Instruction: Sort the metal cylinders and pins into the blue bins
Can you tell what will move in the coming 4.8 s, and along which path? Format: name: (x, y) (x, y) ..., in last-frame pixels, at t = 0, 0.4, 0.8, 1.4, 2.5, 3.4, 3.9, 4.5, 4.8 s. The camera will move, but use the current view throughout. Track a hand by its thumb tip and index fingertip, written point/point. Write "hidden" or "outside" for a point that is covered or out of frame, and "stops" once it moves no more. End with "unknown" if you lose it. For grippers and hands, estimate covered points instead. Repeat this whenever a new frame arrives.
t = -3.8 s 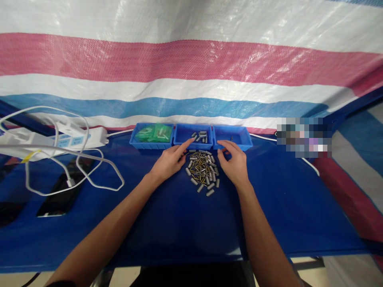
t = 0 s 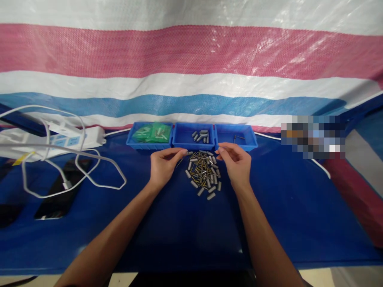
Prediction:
thin metal pin: (188, 151) (198, 153) (200, 157) (219, 144) hidden hidden hidden hidden hidden
left hand: (187, 150)/(185, 150) (195, 159)/(192, 154) (196, 161)/(196, 158) (190, 156)/(192, 155) (178, 161)/(190, 153) (173, 169)/(186, 166) (199, 158)/(209, 154) (202, 158)/(203, 144) (204, 159)/(204, 148)
right hand: (219, 147)/(219, 146) (202, 159)/(201, 153) (202, 160)/(202, 157) (221, 147)/(221, 145) (219, 149)/(218, 148) (218, 150)/(216, 148) (213, 152)/(212, 149) (209, 156)/(209, 152) (207, 156)/(208, 154)

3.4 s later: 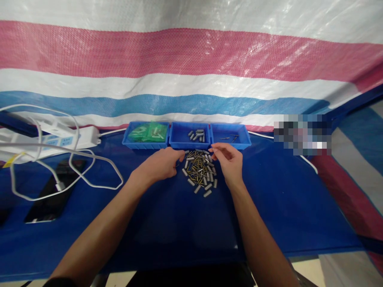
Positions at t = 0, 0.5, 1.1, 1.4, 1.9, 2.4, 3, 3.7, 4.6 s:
left hand: (170, 169)/(183, 165) (195, 157)/(205, 153) (198, 157)/(199, 143) (200, 157)/(200, 147) (187, 157)/(197, 161) (186, 157)/(191, 160) (186, 156)/(197, 154) (195, 154)/(198, 143) (193, 152)/(198, 138)
right hand: (213, 148)/(211, 147) (209, 151)/(207, 148) (205, 154)/(205, 150) (203, 155)/(204, 152) (218, 145)/(222, 136) (217, 146)/(219, 140) (217, 146)/(217, 143) (209, 149)/(208, 148) (204, 155)/(204, 147)

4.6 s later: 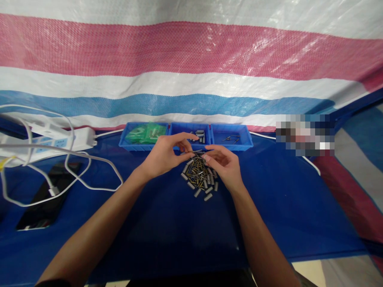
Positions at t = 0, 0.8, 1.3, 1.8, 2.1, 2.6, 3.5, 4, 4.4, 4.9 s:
thin metal pin: (199, 152) (200, 157) (207, 151) hidden hidden hidden hidden hidden hidden hidden
thin metal pin: hidden hidden hidden hidden hidden hidden hidden (192, 154) (201, 152) (200, 153)
left hand: (194, 155)/(199, 140) (196, 157)/(203, 149) (197, 155)/(199, 153) (189, 160)/(194, 163) (188, 158)/(194, 160) (185, 159)/(193, 158) (177, 170)/(183, 167) (185, 160)/(193, 158) (193, 154)/(201, 153) (196, 154)/(198, 146)
right hand: (204, 158)/(205, 149) (203, 158)/(204, 155) (209, 152)/(211, 150) (218, 147)/(220, 143) (217, 147)/(218, 144) (217, 148)/(217, 146) (217, 149)/(217, 147) (211, 151)/(211, 149) (206, 156)/(205, 151) (203, 157)/(203, 150)

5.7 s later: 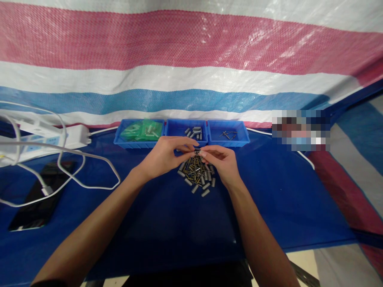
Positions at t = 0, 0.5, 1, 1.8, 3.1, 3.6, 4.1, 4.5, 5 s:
left hand: (194, 153)/(197, 148) (184, 156)/(190, 157) (182, 155)/(184, 158) (186, 155)/(191, 152) (194, 149)/(196, 152) (185, 156)/(192, 156) (181, 154)/(184, 156) (179, 154)/(183, 155) (191, 151)/(196, 150)
right hand: (201, 153)/(201, 150) (219, 142)/(222, 134) (216, 143)/(216, 141) (197, 157)/(196, 151) (204, 149)/(203, 147) (215, 144)/(217, 135) (214, 144)/(215, 138) (212, 144)/(213, 140) (202, 151)/(201, 147)

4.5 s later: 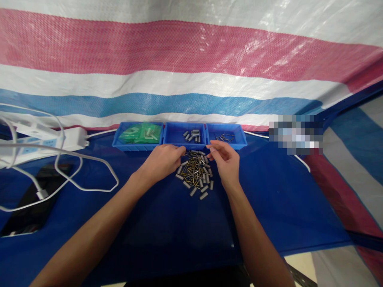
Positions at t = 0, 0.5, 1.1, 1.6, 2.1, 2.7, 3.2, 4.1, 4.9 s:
thin metal pin: hidden (196, 151) (195, 152) (210, 145) hidden hidden hidden hidden hidden
left hand: (177, 157)/(181, 158) (189, 154)/(194, 154) (191, 150)/(194, 151) (188, 157)/(196, 156) (185, 158)/(187, 159) (186, 158)/(191, 157) (195, 151)/(190, 152) (198, 157)/(192, 157) (185, 159)/(191, 159)
right hand: (210, 147)/(211, 143) (200, 155)/(199, 150) (198, 157)/(198, 153) (210, 147)/(211, 144) (210, 148)/(210, 143) (211, 148)/(209, 144) (202, 154)/(201, 150) (199, 156)/(199, 154) (212, 146)/(213, 140)

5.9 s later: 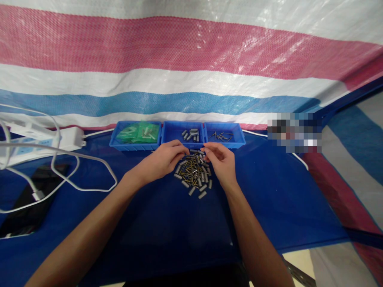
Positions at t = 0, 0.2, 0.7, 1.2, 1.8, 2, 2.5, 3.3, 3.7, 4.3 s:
thin metal pin: (189, 153) (195, 151) (195, 152) (195, 152) (194, 151) (206, 145) hidden hidden hidden hidden
left hand: (184, 154)/(190, 156) (186, 154)/(193, 155) (192, 155)/(195, 154) (192, 153)/(191, 155) (190, 150)/(188, 159) (187, 156)/(195, 155) (185, 160)/(188, 160) (181, 156)/(190, 155) (191, 155)/(194, 153) (194, 148)/(186, 157)
right hand: (204, 149)/(204, 146) (198, 153)/(197, 151) (196, 155)/(197, 152) (196, 155)/(198, 151) (198, 153)/(199, 150) (207, 146)/(209, 144) (207, 146)/(208, 141) (206, 147)/(205, 144) (204, 148)/(204, 145) (197, 156)/(197, 151)

